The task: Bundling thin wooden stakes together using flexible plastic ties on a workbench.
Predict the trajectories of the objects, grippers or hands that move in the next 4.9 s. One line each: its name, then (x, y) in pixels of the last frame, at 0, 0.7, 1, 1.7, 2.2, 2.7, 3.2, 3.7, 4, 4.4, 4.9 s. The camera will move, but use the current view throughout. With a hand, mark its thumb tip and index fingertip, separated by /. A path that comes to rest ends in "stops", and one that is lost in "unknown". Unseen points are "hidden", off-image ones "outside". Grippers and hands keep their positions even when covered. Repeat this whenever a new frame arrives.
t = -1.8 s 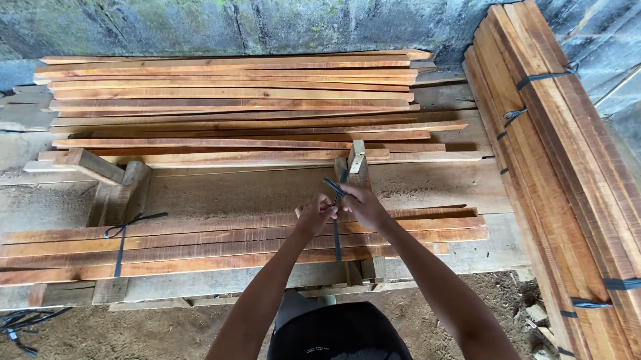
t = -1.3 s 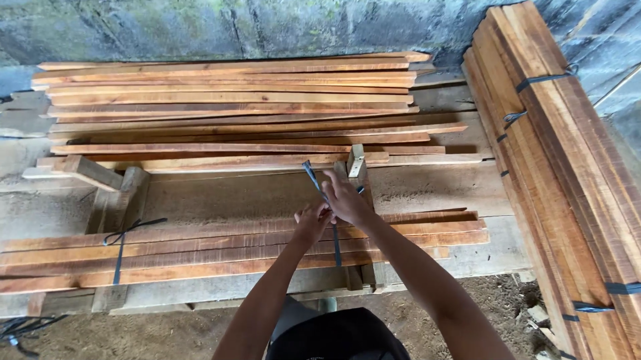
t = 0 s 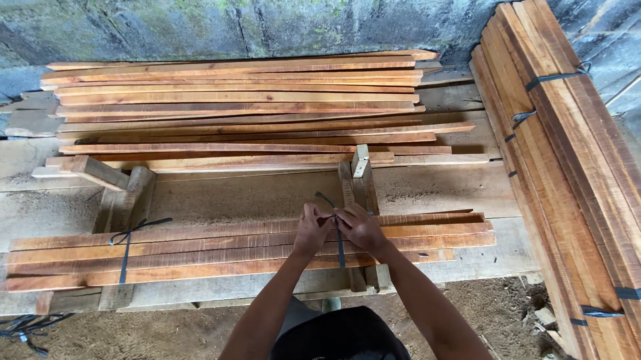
black plastic tie: (338, 224) (338, 222) (339, 224) (339, 227) (339, 225) (338, 223) (337, 228) (338, 225) (340, 234) (350, 209) (350, 209)
left hand: (329, 216)/(318, 212) (331, 217)/(317, 214) (333, 219)/(321, 217) (338, 219)/(333, 220) (335, 222)/(332, 223) (336, 218)/(335, 217) (332, 219)/(330, 225) (329, 220)/(332, 221) (322, 214)/(323, 213) (271, 226)/(258, 222) (168, 237)/(158, 219)
right hand: (338, 219)/(333, 213) (337, 215)/(333, 209) (340, 213)/(335, 218) (339, 211)/(334, 216) (341, 209)/(342, 208) (342, 202)/(342, 201) (334, 195)/(339, 196) (333, 196)/(332, 191) (328, 190)/(338, 191) (316, 214)/(319, 212) (311, 232)/(318, 212)

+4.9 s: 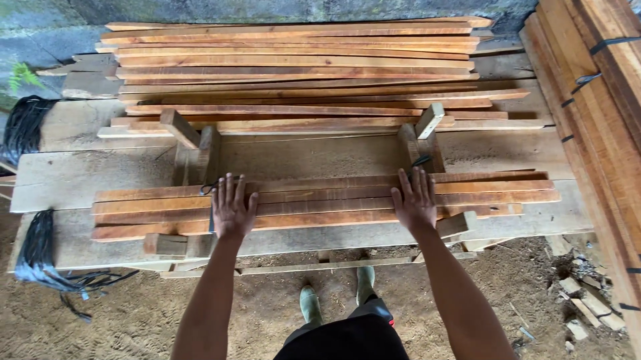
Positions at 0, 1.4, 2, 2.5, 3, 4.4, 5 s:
tied bundle of wooden stakes: (322, 203) (322, 203) (322, 203) (322, 203) (322, 203) (317, 171) (318, 171)
left hand: (256, 194)/(242, 178) (266, 205)/(245, 180) (247, 232)/(254, 184) (304, 233)/(309, 191) (297, 215)/(314, 191) (229, 184)/(225, 167) (285, 183)/(268, 166)
right hand: (393, 189)/(401, 170) (376, 216)/(400, 174) (393, 229)/(400, 174) (352, 231)/(356, 183) (360, 218)/(338, 193) (404, 179)/(406, 154) (339, 180)/(353, 162)

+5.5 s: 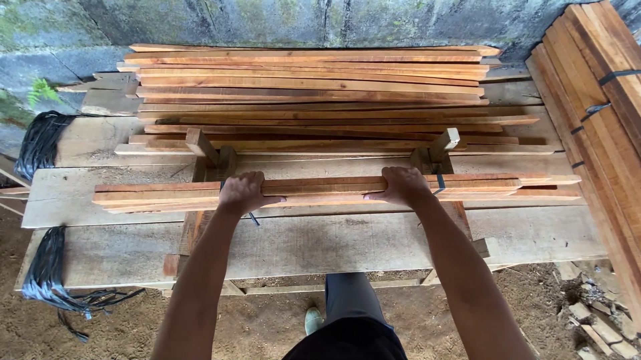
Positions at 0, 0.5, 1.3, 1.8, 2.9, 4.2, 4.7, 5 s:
tied bundle of wooden stakes: (330, 191) (333, 192) (331, 188) (331, 191) (335, 194) (345, 195) (341, 193) (330, 193)
black plastic tie: (441, 183) (440, 183) (438, 177) (442, 185) hidden (457, 188) stops
left hand: (281, 201)/(258, 185) (281, 200)/(259, 185) (259, 199)/(237, 183) (265, 202)/(244, 180) (369, 201)/(371, 179) (392, 200)/(387, 181) (383, 201)/(387, 180) (379, 201)/(386, 180)
right hand: (367, 199)/(387, 184) (369, 198)/(387, 184) (372, 196)/(387, 177) (366, 199)/(384, 180) (421, 208)/(406, 167) (517, 198)/(523, 181) (516, 197)/(522, 179) (509, 202)/(510, 158)

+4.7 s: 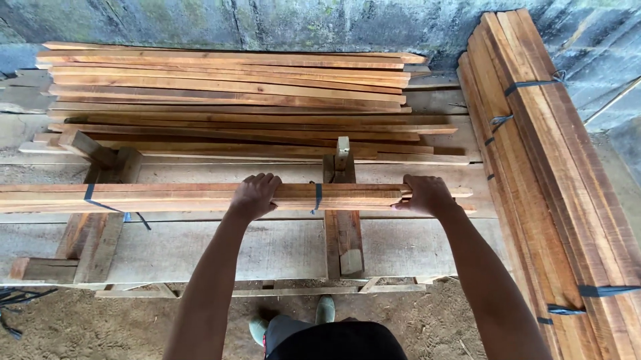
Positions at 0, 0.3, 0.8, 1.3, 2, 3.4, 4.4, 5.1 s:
tied bundle of wooden stakes: (212, 197) (209, 197) (220, 199) (222, 198) (207, 199) (187, 198) (112, 208) (133, 203)
black plastic tie: (319, 194) (319, 196) (322, 196) (315, 196) (302, 196) (260, 191) (152, 206) (177, 202)
left hand: (272, 207)/(273, 186) (270, 207)/(273, 186) (263, 206)/(277, 184) (140, 212)/(133, 186) (126, 211)/(115, 190) (114, 208)/(114, 184) outside outside
right hand: (397, 209)/(408, 191) (388, 214)/(393, 169) (377, 214)/(377, 170) (275, 215)/(277, 173) (218, 212)/(240, 195) (131, 211)/(153, 191) (62, 217)/(79, 188) outside/(11, 185)

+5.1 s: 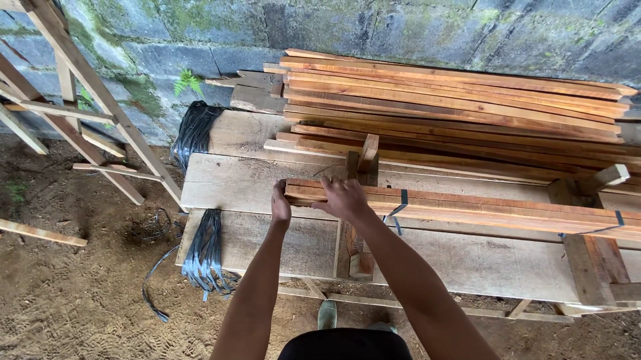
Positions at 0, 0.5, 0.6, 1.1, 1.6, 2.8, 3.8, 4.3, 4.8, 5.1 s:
tied bundle of wooden stakes: (476, 210) (477, 211) (475, 211) (486, 210) (503, 216) (518, 209) (508, 220) (514, 214) (499, 206) (501, 204)
black plastic tie: (619, 219) (619, 217) (620, 217) (626, 215) outside outside outside (639, 221) (603, 222) (603, 219)
left hand: (277, 184)/(288, 176) (281, 182)/(290, 175) (282, 183)/(292, 176) (318, 174)/(311, 179) (343, 179)/(326, 188) (467, 208)/(450, 192) (453, 226)/(429, 204) (453, 214)/(438, 190) (440, 207)/(430, 182) (472, 222)/(477, 198)
right hand: (313, 207)/(326, 181) (316, 207)/(328, 183) (317, 208)/(328, 184) (324, 207)/(327, 180) (386, 214)/(387, 195) (560, 224)/(566, 207) (551, 237)/(557, 222) (554, 224)/(562, 204) (508, 212)/(520, 191) (483, 218)/(481, 195)

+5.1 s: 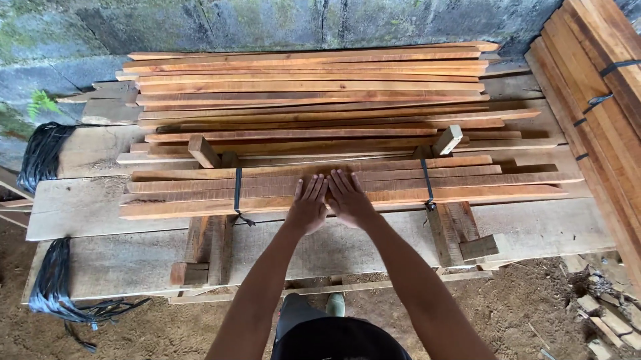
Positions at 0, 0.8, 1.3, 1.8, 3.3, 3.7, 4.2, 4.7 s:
tied bundle of wooden stakes: (343, 186) (343, 186) (341, 175) (340, 157) (340, 160) (342, 159) (341, 164) (340, 193)
black plastic tie: (428, 186) (428, 186) (448, 176) (443, 143) (442, 142) (445, 141) (446, 146) (441, 169)
left hand: (323, 206)/(326, 181) (265, 192)/(272, 171) (253, 192)/(259, 179) (254, 164)/(257, 156) (264, 178)/(264, 150) (267, 179)/(261, 158) (263, 183)/(262, 160) (265, 212)/(265, 178)
right hand: (328, 201)/(329, 178) (399, 200)/(389, 170) (410, 186)/(402, 168) (406, 160)/(407, 144) (407, 172)/(408, 146) (402, 171)/(405, 144) (399, 174)/(402, 151) (406, 203)/(397, 170)

